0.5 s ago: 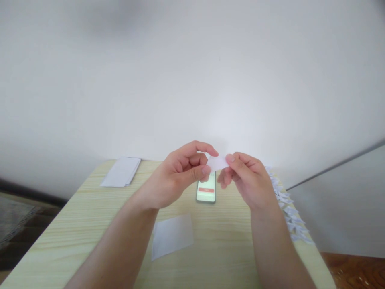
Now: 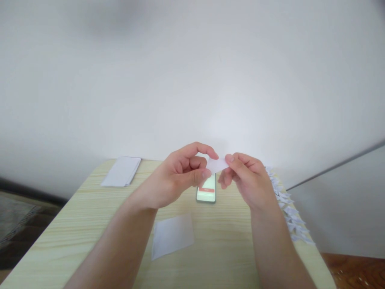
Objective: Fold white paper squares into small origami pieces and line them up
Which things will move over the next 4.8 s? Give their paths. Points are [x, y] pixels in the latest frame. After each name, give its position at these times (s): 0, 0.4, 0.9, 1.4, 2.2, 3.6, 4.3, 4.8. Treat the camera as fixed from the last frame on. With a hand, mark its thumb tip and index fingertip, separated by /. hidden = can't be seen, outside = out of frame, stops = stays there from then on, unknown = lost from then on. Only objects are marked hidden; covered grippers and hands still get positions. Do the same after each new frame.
folded white paper origami piece: [216, 165] [214, 165] [210, 167] [213, 167] [222, 176] [216, 171] [215, 165] [218, 165]
left hand: [213, 171]/[217, 159] [210, 161]/[214, 154] [207, 156]/[206, 157] [208, 157]/[207, 158] [215, 171]/[217, 165] [211, 164]/[210, 169] [208, 164]/[211, 158] [210, 174]/[214, 176]
right hand: [228, 156]/[228, 175] [229, 156]/[227, 180] [217, 170]/[219, 175] [215, 170]/[220, 167] [212, 170]/[216, 174] [213, 171]/[214, 175] [218, 166]/[220, 171] [218, 165]/[222, 171]

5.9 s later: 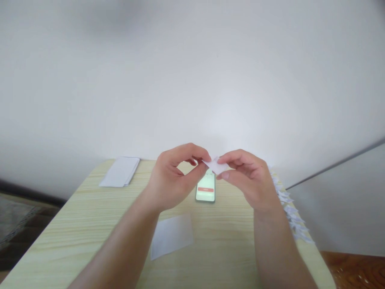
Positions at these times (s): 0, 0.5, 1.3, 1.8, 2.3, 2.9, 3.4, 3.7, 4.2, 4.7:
folded white paper origami piece: [216, 166] [220, 174] [216, 168] [211, 168] [217, 167] [239, 229] [221, 280] [217, 280] stops
left hand: [206, 166]/[211, 164] [210, 171]/[218, 170] [211, 166]/[213, 170] [212, 162]/[209, 154] [213, 167]/[207, 178] [232, 234]/[234, 228] [216, 287]/[221, 286] [211, 286]/[211, 286] [212, 279]/[209, 281] [211, 274]/[207, 280]
right hand: [220, 171]/[219, 164] [220, 168]/[218, 161] [218, 166]/[219, 165] [213, 170]/[218, 177] [221, 165]/[221, 168] [247, 227]/[243, 218] [231, 287]/[224, 280] [228, 288]/[223, 285] [224, 276]/[227, 280] [225, 274]/[228, 280]

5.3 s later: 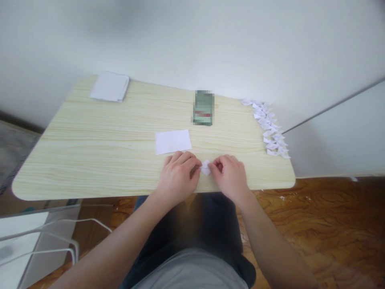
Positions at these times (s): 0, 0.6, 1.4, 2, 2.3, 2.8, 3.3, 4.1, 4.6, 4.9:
folded white paper origami piece: [205, 167] [206, 168] [207, 168] [201, 164] [200, 166] [203, 161] stops
left hand: [199, 168]/[202, 167] [200, 171]/[202, 171] [195, 177]/[202, 171] [196, 172]/[195, 162] [196, 169]/[199, 166] [199, 166]/[200, 162] [200, 165]/[198, 165] [199, 164]/[192, 165] [199, 163]/[195, 162] [198, 162]/[195, 162]
right hand: [210, 164]/[215, 169] [210, 164]/[215, 169] [215, 166]/[211, 162] [206, 165]/[206, 160] [203, 168]/[207, 165] [206, 169]/[207, 160] [208, 163]/[208, 162] [205, 163]/[211, 163] [207, 163]/[208, 160] [207, 163]/[210, 158]

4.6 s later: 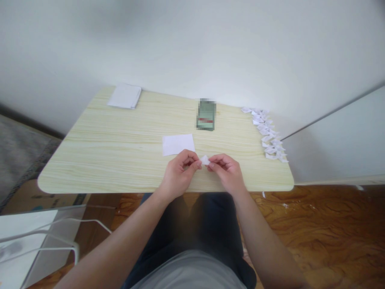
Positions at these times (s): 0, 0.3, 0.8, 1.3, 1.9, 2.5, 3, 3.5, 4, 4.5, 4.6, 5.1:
left hand: [202, 163]/[199, 163] [201, 163]/[198, 162] [198, 162]/[195, 160] [199, 163]/[196, 160] [204, 165]/[203, 164] [203, 165]/[203, 170] [205, 166]/[200, 175] [204, 157]/[200, 167] [206, 158]/[202, 167] [207, 158]/[206, 157] stops
right hand: [209, 163]/[210, 161] [209, 163]/[212, 159] [210, 163]/[210, 159] [210, 161]/[209, 164] [207, 163]/[207, 165] [207, 165]/[207, 168] [208, 163]/[210, 169] [208, 165]/[207, 168] [211, 163]/[211, 162] [213, 160]/[213, 158] [213, 159]/[212, 159] [208, 164]/[212, 162]

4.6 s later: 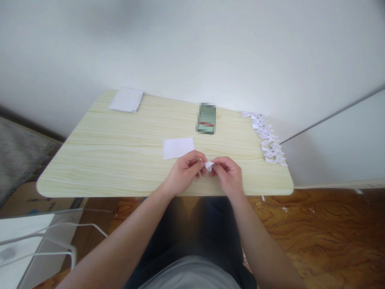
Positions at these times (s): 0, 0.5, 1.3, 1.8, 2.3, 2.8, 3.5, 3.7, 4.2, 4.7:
left hand: [207, 163]/[206, 163] [207, 167]/[206, 161] [206, 168]/[207, 170] [205, 168]/[207, 172] [205, 169]/[207, 172] [202, 160]/[203, 159] [207, 165]/[207, 160] [206, 164]/[206, 163] stops
right hand: [214, 163]/[212, 163] [209, 168]/[213, 166] [210, 168]/[209, 169] [210, 169]/[209, 171] [211, 170]/[211, 172] [217, 161]/[217, 160] [209, 162]/[209, 163] stops

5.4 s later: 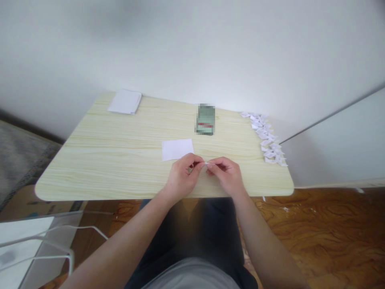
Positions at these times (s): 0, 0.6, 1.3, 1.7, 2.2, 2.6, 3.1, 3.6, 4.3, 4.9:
folded white paper origami piece: [207, 163] [207, 163] [207, 160] [207, 163] [213, 163] [234, 154] [250, 117] [241, 112] [246, 117] [246, 117]
left hand: [203, 164]/[204, 165] [203, 164]/[204, 165] [199, 161]/[200, 158] [200, 161]/[201, 160] [204, 162]/[205, 163] [204, 164]/[205, 165] [204, 164]/[204, 167] [199, 164]/[201, 165] [171, 157]/[171, 152] [174, 155]/[174, 151]
right hand: [208, 166]/[208, 165] [211, 163]/[210, 164] [214, 163]/[214, 157] [214, 163]/[213, 163] [222, 163]/[219, 163] [241, 152]/[240, 153] [251, 116]/[253, 117] [237, 113]/[237, 114] [189, 158]/[187, 149] [188, 149]/[187, 149]

